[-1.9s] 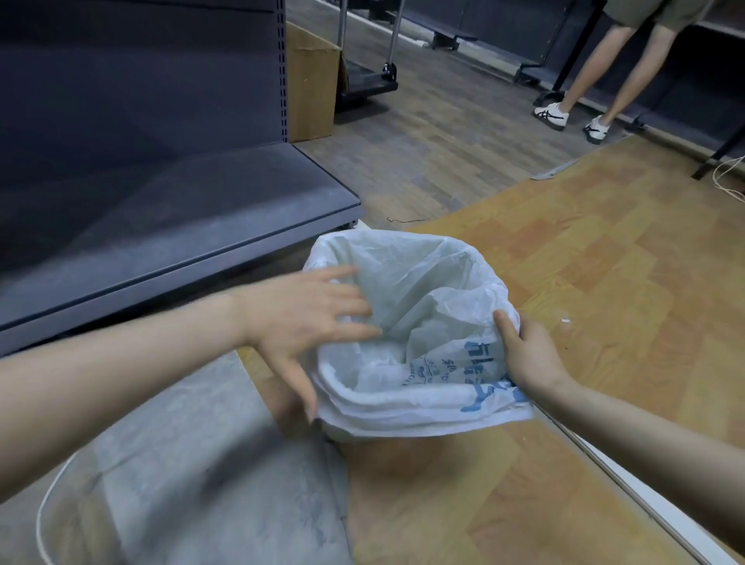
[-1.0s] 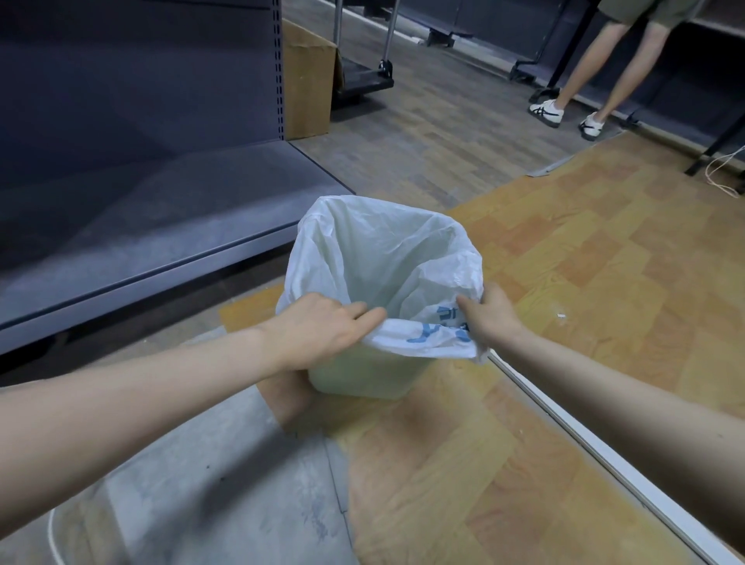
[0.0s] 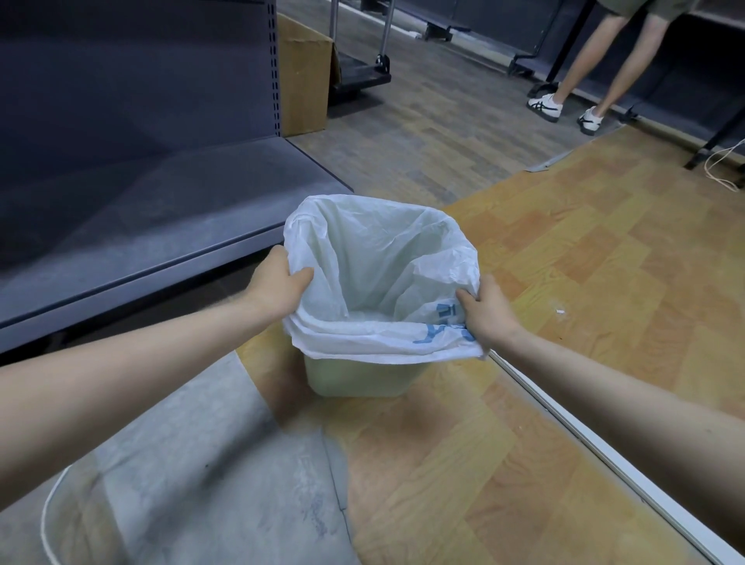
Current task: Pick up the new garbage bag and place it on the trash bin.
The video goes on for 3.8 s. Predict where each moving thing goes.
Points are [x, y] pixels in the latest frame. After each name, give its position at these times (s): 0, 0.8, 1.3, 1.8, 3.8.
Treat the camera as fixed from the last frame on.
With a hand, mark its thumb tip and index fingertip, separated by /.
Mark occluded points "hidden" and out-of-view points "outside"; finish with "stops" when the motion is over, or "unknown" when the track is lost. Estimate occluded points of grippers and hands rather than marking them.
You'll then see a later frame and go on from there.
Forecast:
white plastic bag with blue print: [382, 280] [378, 278] [376, 276] [395, 294] [406, 285]
pale green trash bin: [375, 330] [379, 353] [374, 353] [391, 347] [400, 343]
left hand: [310, 265]/[302, 271] [358, 322]/[381, 319] [353, 323]/[370, 318] [365, 367]/[335, 336] [321, 325]/[300, 322]
right hand: [460, 288]/[464, 286] [456, 288]/[474, 288] [439, 344]/[449, 330] [482, 336]/[482, 322] unknown

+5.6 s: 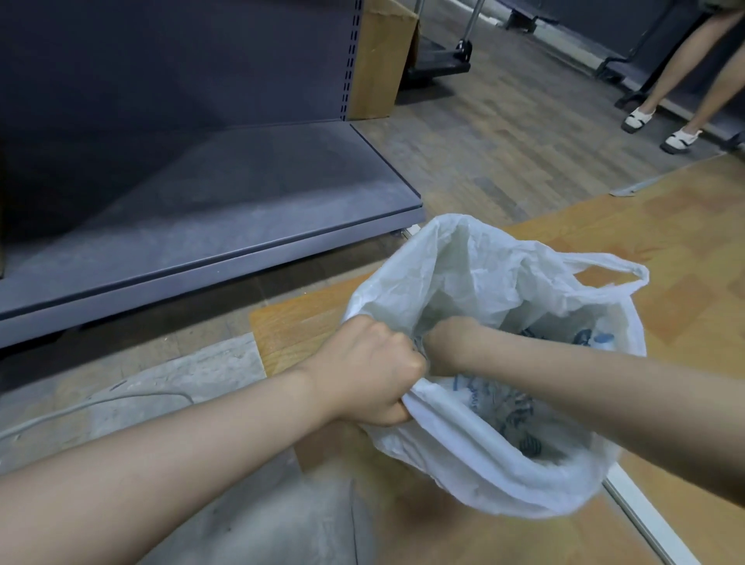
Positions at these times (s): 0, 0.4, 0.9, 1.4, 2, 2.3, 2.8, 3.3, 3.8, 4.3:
white plastic bag with blue print: [495, 390] [479, 364] [457, 351] [450, 331] [458, 293] [453, 286] [449, 284] [449, 275] [451, 277] [463, 269]
pale green trash bin: [483, 414] [464, 390] [439, 385] [425, 373] [428, 344] [423, 337] [417, 338] [417, 327] [422, 315] [422, 315]
left hand: [390, 409]/[371, 388] [368, 411]/[360, 385] [320, 334]/[325, 336] [398, 438]/[417, 330] [427, 382]/[393, 340] [436, 377]/[404, 326] [377, 304]/[383, 285] [366, 271]/[377, 268] [388, 188]/[354, 142] [345, 228]/[330, 205]
right hand: [439, 363]/[442, 362] [519, 301]/[532, 244] [556, 272]/[579, 300] [558, 252]/[561, 250] [520, 347]/[538, 343] [499, 319]/[518, 308] [510, 322]/[510, 320] [515, 298]/[509, 302] [554, 246]/[590, 211] [589, 253]/[586, 273]

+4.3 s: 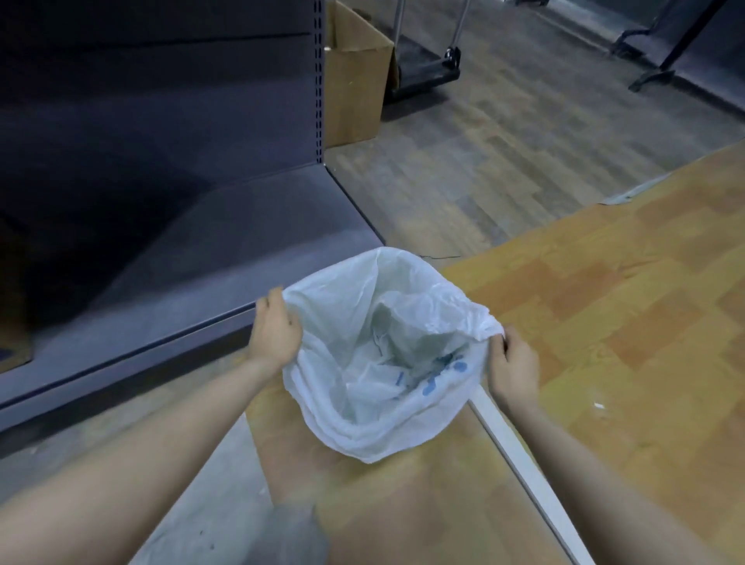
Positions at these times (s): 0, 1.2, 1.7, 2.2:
white plastic bag with blue print: [387, 350] [366, 332] [385, 345] [378, 341]
left hand: [289, 314]/[280, 289] [446, 343]/[458, 349] [333, 321]/[281, 281] [319, 336]/[274, 296]
right hand: [496, 335]/[491, 355] [460, 364]/[455, 380] [413, 380]/[473, 408] [391, 389]/[437, 383]

